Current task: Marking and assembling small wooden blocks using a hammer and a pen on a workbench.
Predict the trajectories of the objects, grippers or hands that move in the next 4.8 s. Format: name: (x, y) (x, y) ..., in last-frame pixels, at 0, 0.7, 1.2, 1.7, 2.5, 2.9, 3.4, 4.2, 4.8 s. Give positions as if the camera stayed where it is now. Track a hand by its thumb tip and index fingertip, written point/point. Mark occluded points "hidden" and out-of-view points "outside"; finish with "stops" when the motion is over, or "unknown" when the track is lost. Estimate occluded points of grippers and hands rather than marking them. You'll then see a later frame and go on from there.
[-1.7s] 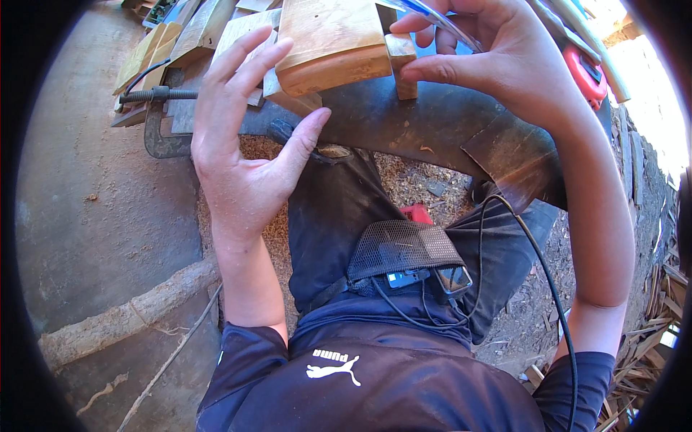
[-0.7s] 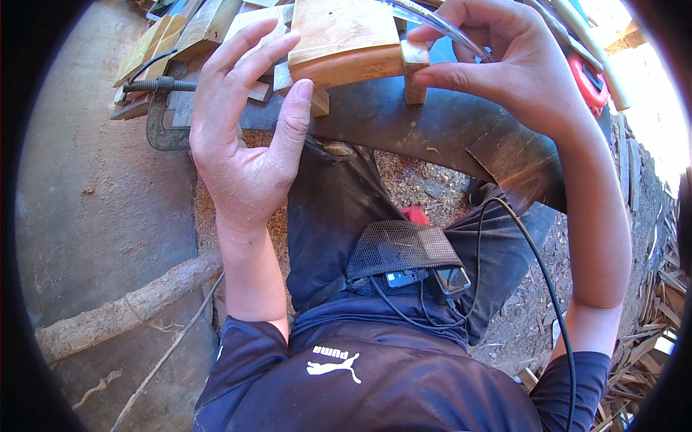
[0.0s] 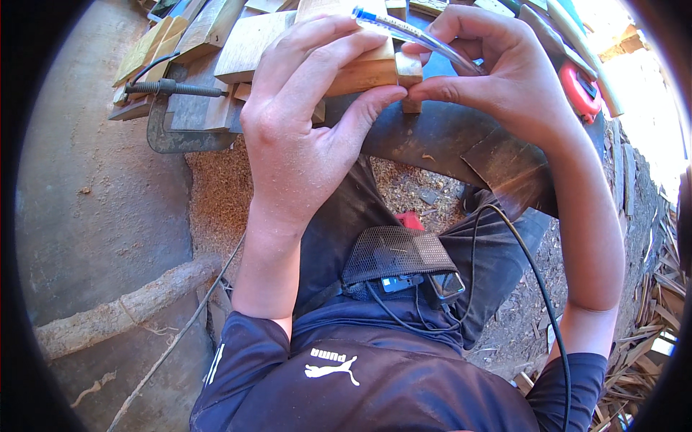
blue and clear ballpoint pen: (419, 38) (484, 33) (439, 22) (429, 29) (529, 35) (512, 55) (506, 53) (490, 36) (502, 35)
small rectangular wooden leg: (410, 78) (405, 73) (404, 75) (399, 73) (413, 79) (416, 77) (404, 75) (394, 75) (391, 73)
square wooden block with attached legs: (346, 45) (352, 37) (352, 33) (351, 30) (348, 38) (351, 35) (347, 34) (350, 33) (352, 31)
left hand: (383, 92)/(371, 40) (418, 85)/(399, 37) (415, 78)/(396, 43) (407, 76)/(390, 38) (419, 82)/(395, 38) (419, 79)/(387, 38) (412, 83)/(386, 39) (412, 78)/(379, 42) (407, 74)/(376, 42)
right hand: (419, 100)/(432, 68) (425, 98)/(432, 69) (437, 96)/(424, 66) (422, 93)/(427, 70) (496, 17)/(476, 40) (439, 71)/(444, 58) (428, 72)/(427, 60) (414, 59)/(413, 48) (439, 47)/(430, 49)

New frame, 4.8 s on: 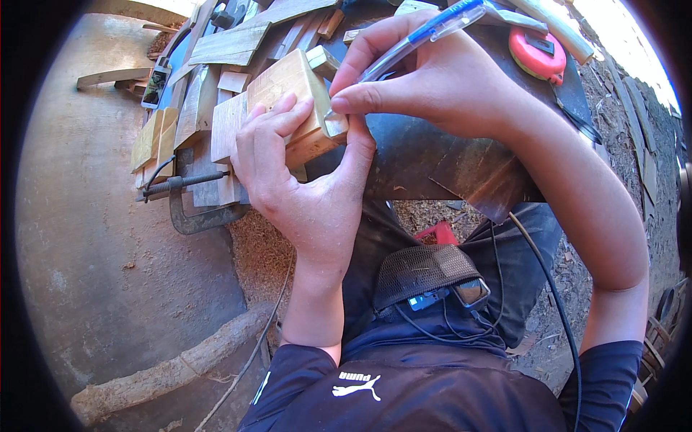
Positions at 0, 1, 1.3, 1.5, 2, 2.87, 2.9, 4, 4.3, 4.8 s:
blue and clear ballpoint pen: (405, 49) (428, 63) (413, 59) (419, 68) (413, 59) (427, 52) (429, 61) (432, 56) (434, 55) (430, 61)
small rectangular wooden leg: (337, 126) (353, 122) (357, 124) (359, 121) (360, 121) (339, 128) stops
left hand: (355, 119)/(311, 106) (361, 124)/(320, 108) (366, 124)/(321, 106) (371, 126)/(326, 107) (371, 126)/(326, 106) (358, 126)/(311, 111) (359, 126)/(311, 110) (358, 132)/(304, 106) stops
right hand: (346, 100)/(349, 98) (364, 120)/(367, 106) (362, 105)/(366, 93) (367, 117)/(370, 103) (364, 103)/(369, 92) (341, 99)/(339, 92) (344, 104)/(340, 93) (368, 129)/(352, 114) (365, 118)/(352, 104) (349, 127)/(341, 113)

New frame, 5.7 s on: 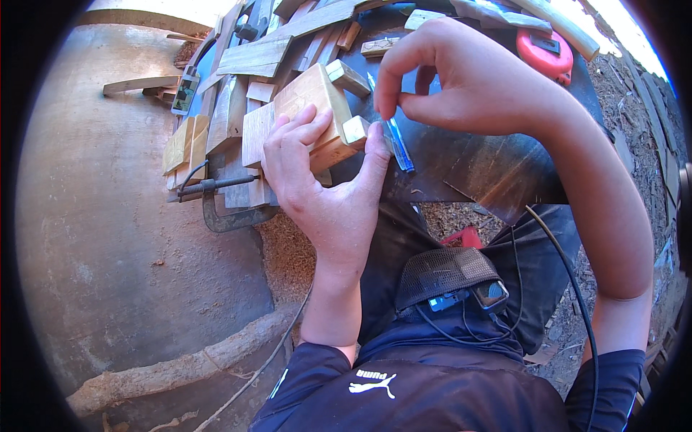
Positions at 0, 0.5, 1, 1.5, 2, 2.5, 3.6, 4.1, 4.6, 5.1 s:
small rectangular wooden leg: (359, 133) (360, 132) (382, 127) (382, 124) (472, 106) (459, 106) stops
small chunky wooden cube: (424, 19) (424, 19) (424, 19) (424, 19) (424, 19) (424, 19) outside outside stops
small metal nail: hidden hidden hidden hidden hidden hidden (441, 26) (441, 26) (448, 29) (487, 209)
left hand: (376, 134)/(329, 115) (380, 135)/(331, 115) (405, 141)/(347, 110) (407, 138)/(350, 108) (409, 162)/(344, 123) (456, 188)/(450, 161) (453, 182)/(458, 161) (449, 180)/(451, 157) (444, 182)/(450, 161) (460, 240)/(476, 208)
right hand: (400, 97)/(388, 103) (397, 113)/(382, 121) (403, 134)/(399, 116) (406, 129)/(397, 111) (481, 109)/(475, 97) (467, 120)/(462, 109) outside (453, 14)/(450, 11) (466, 28)/(471, 25) (506, 209)/(512, 192)

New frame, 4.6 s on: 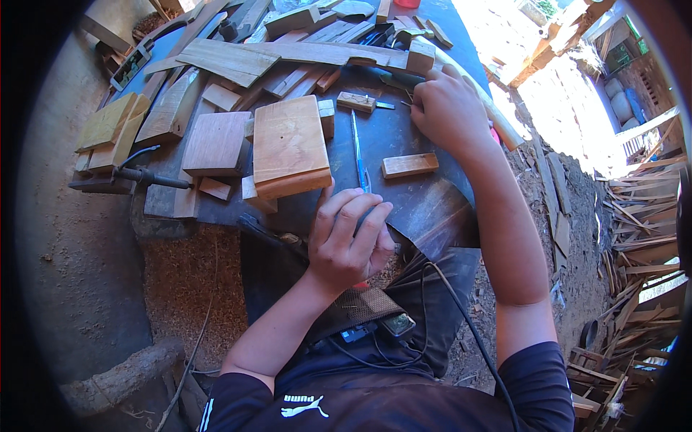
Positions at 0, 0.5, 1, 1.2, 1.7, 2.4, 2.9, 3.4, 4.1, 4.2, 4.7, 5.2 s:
claw hammer with wooden handle: (471, 84) (471, 84) (471, 84) (471, 84) hidden hidden hidden (520, 218) (475, 203) (466, 212) (470, 208) (460, 215)
small metal nail: (410, 104) (426, 244) (421, 200) (408, 162) (389, 148) (386, 148) (393, 152) (401, 156) (401, 153) (401, 152) (401, 150) (395, 153)
left hand: (377, 225)/(387, 208) (397, 270)/(418, 243) (411, 207)/(416, 191) (401, 170)/(400, 159) (385, 154)/(380, 143) (385, 155)/(378, 145) (388, 157)/(383, 150) (402, 161)/(400, 157) (402, 160)/(404, 156) (398, 159)/(400, 153) (398, 156)/(395, 147) (396, 155)/(392, 146)
right hand: (420, 106)/(425, 104) (434, 247)/(440, 235) (443, 201)/(450, 197) (482, 153)/(486, 151) (482, 148)/(484, 151) (456, 82)/(457, 70) (487, 62)/(492, 54) (516, 164)/(511, 151) (459, 165)/(461, 128) (453, 166)/(456, 126) (451, 175)/(456, 129) (442, 176)/(438, 133)

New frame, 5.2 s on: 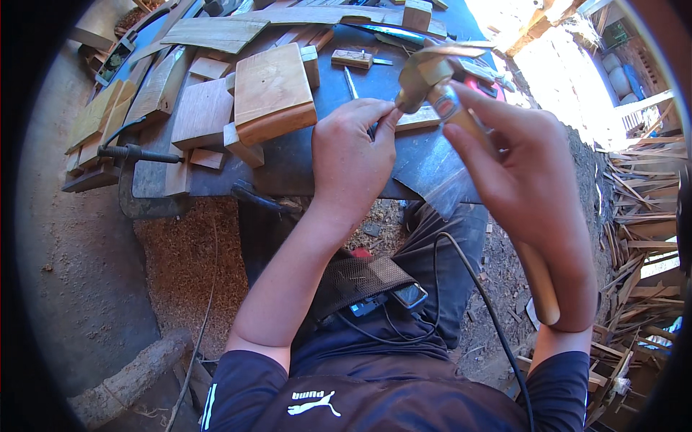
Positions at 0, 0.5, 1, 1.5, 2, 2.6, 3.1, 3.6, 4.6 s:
claw hammer with wooden handle: (483, 157) (489, 149) (485, 176) (482, 158) (478, 165) (470, 165) (466, 163) (476, 155) (489, 113)
left hand: (398, 110)/(393, 101) (399, 113)/(395, 105) (397, 130)/(387, 103) (393, 129)/(378, 97) (398, 126)/(379, 94) (398, 127)/(380, 98) (396, 125)/(380, 98) (393, 126)/(375, 98) (394, 124)/(383, 107)
right hand: (453, 123)/(445, 79) (462, 124)/(463, 86) (464, 147)/(467, 114) (453, 129)/(459, 80) (443, 136)/(450, 90) (436, 126)/(444, 89) (440, 121)/(444, 93) (450, 114)/(456, 87) (439, 92)/(436, 66)

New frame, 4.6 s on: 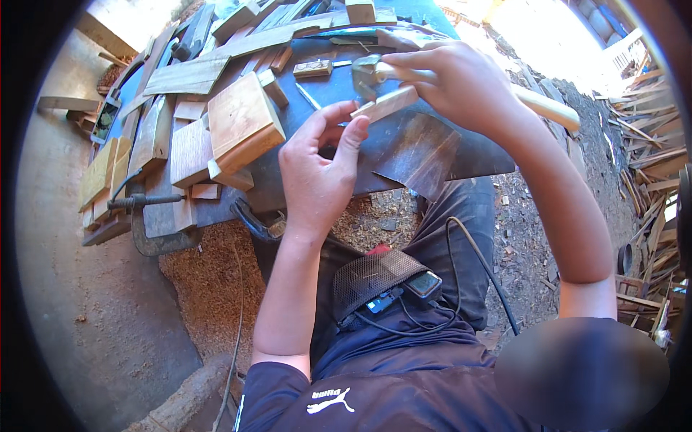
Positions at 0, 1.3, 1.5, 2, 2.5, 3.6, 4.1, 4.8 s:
small rectangular wooden leg: (385, 105) (422, 128) (420, 130) (425, 122) (374, 142) (346, 149) (342, 143) (341, 142)
square wooden block with attached legs: (244, 122) (235, 111) (218, 109) (284, 147) (279, 153) (249, 167) (245, 152) (253, 147)
claw hammer with wooden handle: (460, 84) (425, 96) (425, 96) (425, 96) (425, 96) (425, 96) (425, 96) (438, 93)
small metal nail: hidden hidden hidden hidden (337, 134) (324, 153) (322, 149) (322, 145)
left hand: (364, 120)/(352, 107) (267, 141)/(265, 86) (254, 121)/(228, 73) (340, 178)/(287, 150) (340, 183)/(279, 146) (319, 196)/(273, 141) (324, 182)/(282, 129) (322, 181)/(293, 149)
right hand: (404, 77)/(394, 53) (416, 141)/(416, 120) (415, 141)/(417, 122) (417, 142)/(419, 116) (369, 167)/(348, 137) (353, 173)/(321, 158) (361, 166)/(326, 148) (425, 95)/(417, 72)

